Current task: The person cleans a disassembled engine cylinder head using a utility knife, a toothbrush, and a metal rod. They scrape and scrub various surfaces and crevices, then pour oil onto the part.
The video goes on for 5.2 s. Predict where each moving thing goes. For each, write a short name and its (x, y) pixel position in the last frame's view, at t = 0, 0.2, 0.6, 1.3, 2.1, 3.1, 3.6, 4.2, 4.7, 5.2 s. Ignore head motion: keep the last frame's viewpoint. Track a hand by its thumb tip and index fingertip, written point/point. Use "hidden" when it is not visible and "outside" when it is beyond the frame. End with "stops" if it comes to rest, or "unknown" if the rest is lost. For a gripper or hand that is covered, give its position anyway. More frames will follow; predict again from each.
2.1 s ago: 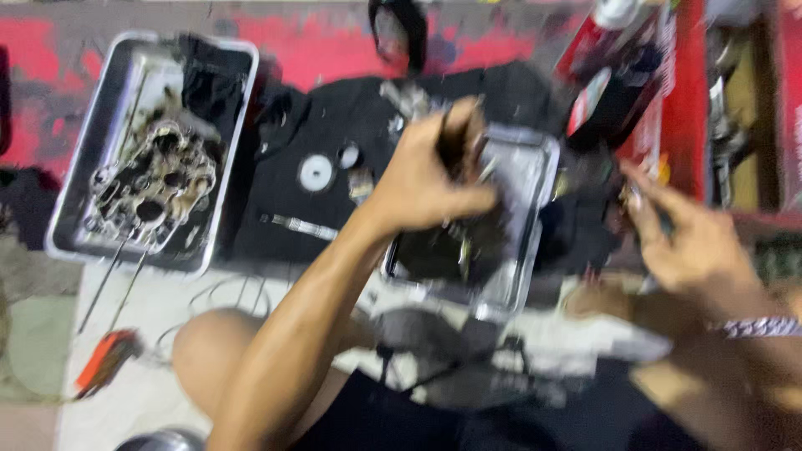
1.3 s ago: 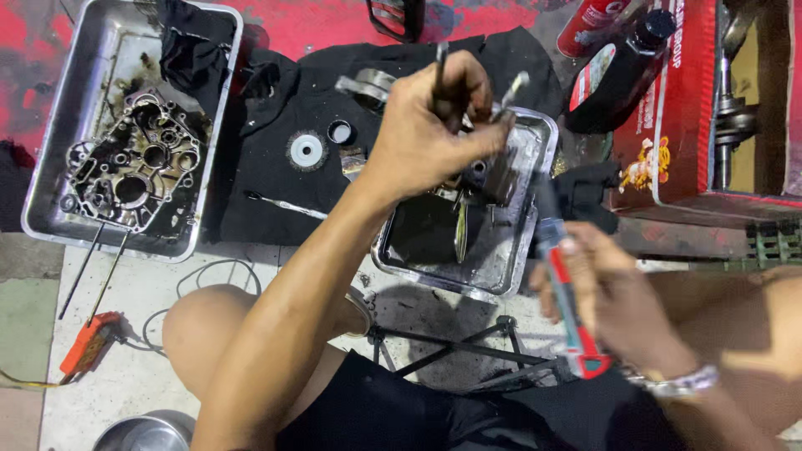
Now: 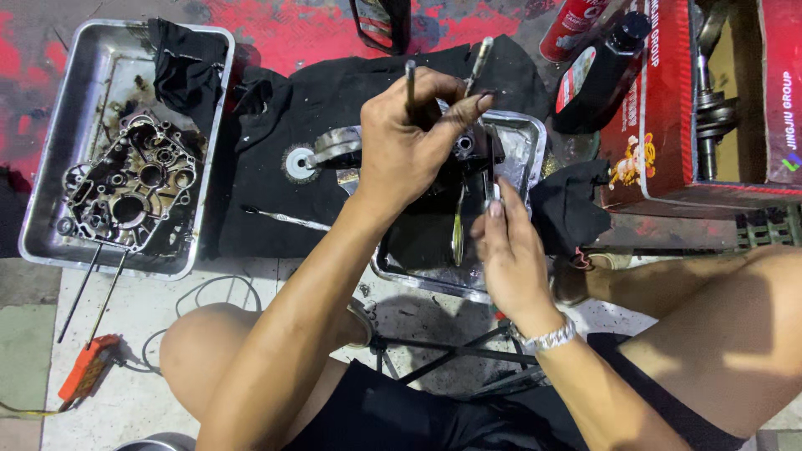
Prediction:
metal engine casing with two long studs: (426, 153) (427, 154) (431, 155) (437, 159) (438, 160) (449, 157) stops
red and teal utility knife: (497, 232) (491, 226) (482, 232) (481, 234) (525, 255) (490, 246) (499, 255) (496, 255) (478, 251) (483, 244)
left hand: (482, 102)/(464, 101) (491, 106)/(475, 98) (493, 103)/(480, 95) (502, 105)/(486, 99) (497, 105)/(479, 100) (503, 122)/(482, 122) (500, 121)/(479, 122) (499, 118)/(475, 123) (500, 117)/(478, 122) (492, 116)/(472, 123)
right hand: (489, 207)/(496, 178) (474, 225)/(495, 180) (462, 228)/(476, 192) (464, 225)/(477, 183) (518, 205)/(506, 192) (473, 182)/(472, 198) (480, 186)/(482, 213) (477, 188)/(476, 214) (472, 185)/(469, 199) (486, 177)/(479, 197)

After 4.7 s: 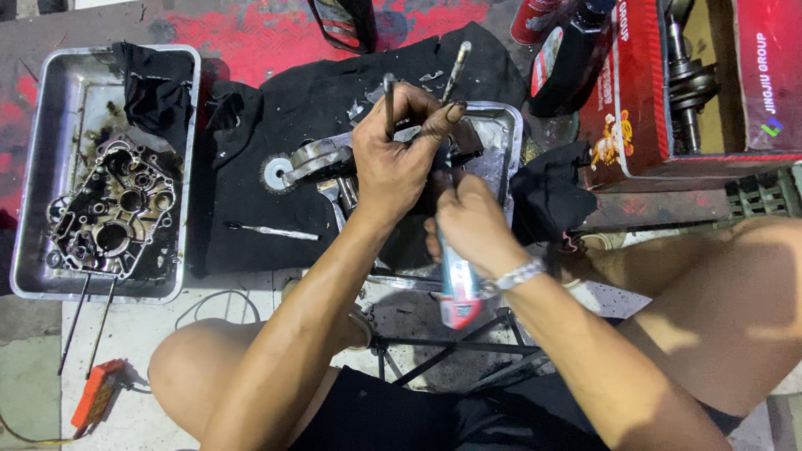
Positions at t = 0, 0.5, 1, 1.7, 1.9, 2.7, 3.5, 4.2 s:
metal engine casing with two long studs: (403, 163) (404, 158) (402, 163) (398, 163) (397, 170) (392, 160) (417, 163) (419, 166)
red and teal utility knife: (454, 251) (459, 243) (454, 243) (463, 242) (474, 242) (514, 199) (534, 203) (530, 211)
left hand: (455, 113)/(435, 119) (447, 112)/(428, 120) (453, 115)/(432, 124) (448, 113)/(428, 124) (445, 114)/(427, 123) (399, 105)/(377, 122) (456, 185)/(435, 170) (458, 194)/(439, 179)
right hand: (442, 183)/(441, 197) (456, 173)/(451, 195) (444, 169)/(437, 188) (441, 174)/(440, 196) (447, 182)/(444, 198) (482, 192)/(470, 155) (484, 219)/(476, 179) (484, 223)/(474, 201)

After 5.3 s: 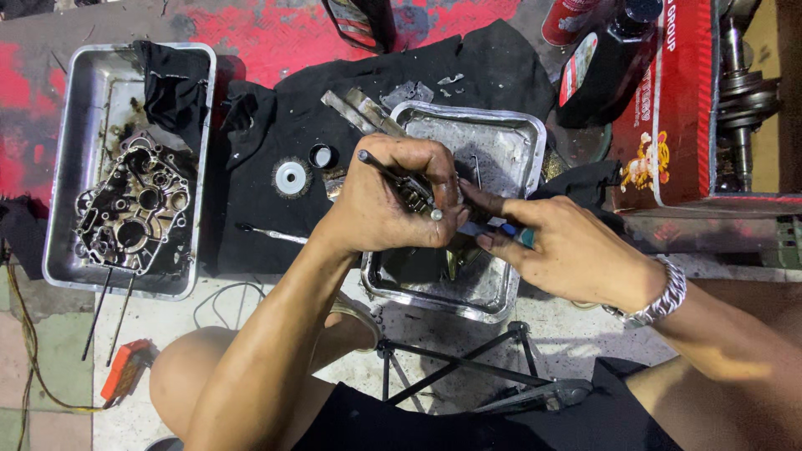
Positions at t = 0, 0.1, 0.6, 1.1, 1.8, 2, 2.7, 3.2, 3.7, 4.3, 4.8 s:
red and teal utility knife: (541, 243) (544, 240) (544, 227) (546, 235) (548, 226) (548, 227) (538, 270) (537, 259) (554, 256) stops
left hand: (456, 222)/(433, 202) (460, 222)/(434, 204) (460, 227)/(434, 209) (452, 230)/(426, 215) (453, 235)/(432, 219) (450, 240)/(424, 222) (459, 231)/(433, 213) (462, 230)/(434, 210) (456, 216)/(428, 201) (443, 227)/(415, 209) (452, 232)/(421, 209)
right hand: (479, 247)/(465, 201) (484, 244)/(472, 208) (490, 239)/(472, 214) (490, 245)/(485, 229) (488, 237)/(467, 209) (488, 240)/(469, 211) (471, 258)/(494, 258) (482, 252)/(500, 247) (475, 241)/(488, 231) (499, 249)/(511, 243) (484, 253)/(498, 240)

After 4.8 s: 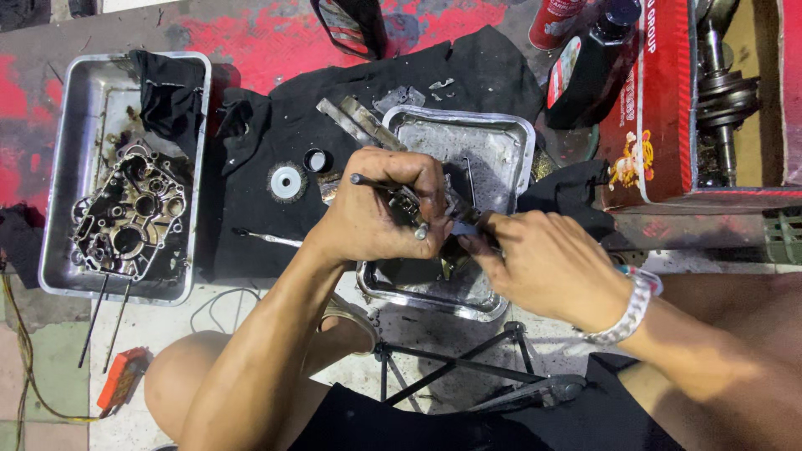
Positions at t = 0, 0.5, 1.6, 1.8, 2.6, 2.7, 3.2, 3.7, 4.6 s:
red and teal utility knife: (545, 253) (638, 154) (553, 239) (629, 168) (553, 251) (553, 247) (628, 174) (535, 248) (530, 242)
left hand: (445, 232)/(413, 210) (427, 228)/(391, 221) (443, 231)/(412, 208) (434, 243)/(398, 229) (447, 242)/(416, 217) (448, 242)/(417, 215) (431, 241)/(394, 221) (433, 239)/(397, 222) (403, 192)/(389, 138)
right hand: (477, 253)/(491, 240) (578, 118)/(607, 140) (484, 233)/(511, 231) (561, 135)/(583, 146) (485, 250)/(491, 236) (480, 242)/(496, 234) (575, 164)/(600, 164) (469, 252)/(484, 238) (463, 243)/(475, 229)

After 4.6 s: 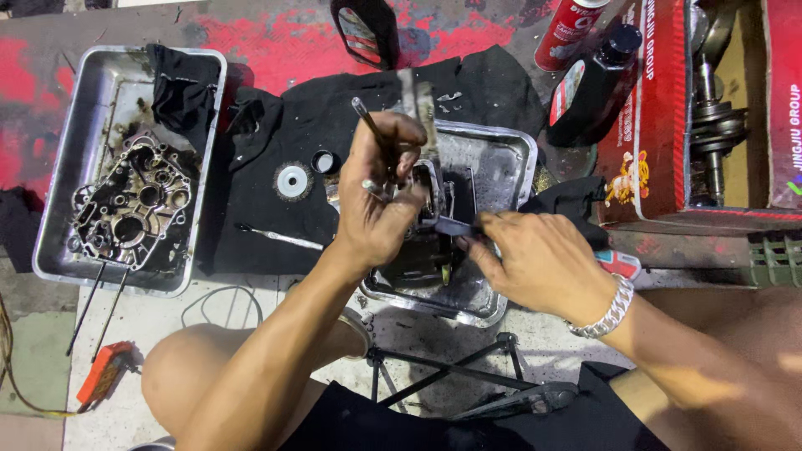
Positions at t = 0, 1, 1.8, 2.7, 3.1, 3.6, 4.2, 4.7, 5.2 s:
metal engine casing with two long studs: (414, 203) (428, 210) (428, 207) (427, 208) (425, 210) (433, 204) (435, 203) (436, 213) (427, 210)
red and teal utility knife: (533, 246) (535, 270) (534, 252) (536, 236) (532, 244) (510, 274) (505, 272) (520, 282) (504, 282)
left hand: (420, 189)/(411, 137) (432, 199)/(444, 176) (431, 202)/(448, 180) (428, 200)/(445, 183) (426, 205)/(442, 182) (426, 161)/(424, 152) (428, 163)/(424, 154) (415, 168)/(419, 165) (433, 169)/(429, 157)
right hand: (470, 244)/(480, 232) (471, 271)/(496, 269) (478, 248)/(486, 235) (486, 238)/(493, 226) (489, 220)/(507, 245) (467, 208)/(474, 236) (451, 199)/(461, 248) (472, 234)/(465, 247) unknown

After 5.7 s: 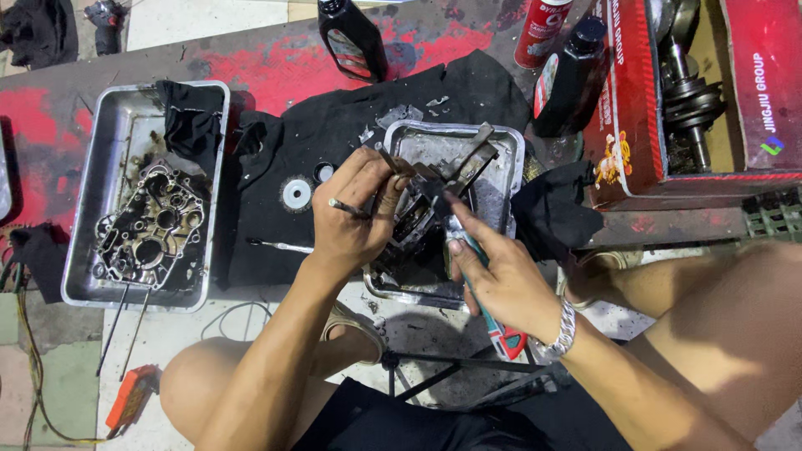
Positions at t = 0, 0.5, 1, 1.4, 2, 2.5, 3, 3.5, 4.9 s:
red and teal utility knife: (476, 276) (476, 270) (477, 258) (482, 252) (491, 257) (478, 274) (492, 349) hidden (537, 278)
left hand: (407, 175)/(402, 167) (408, 175)/(405, 167) (404, 174)/(402, 167) (401, 173)/(403, 167) (403, 176)/(404, 171) (409, 175)/(407, 168) (401, 173)/(397, 168) (384, 171)/(387, 170) (414, 188)/(409, 179)
right hand: (451, 248)/(447, 196) (449, 249)/(447, 207) (448, 243)/(438, 204) (451, 234)/(437, 191) (463, 239)/(446, 193) (450, 258)/(442, 216) (475, 340)/(431, 259) (703, 423)/(515, 299) (501, 274)/(513, 247)

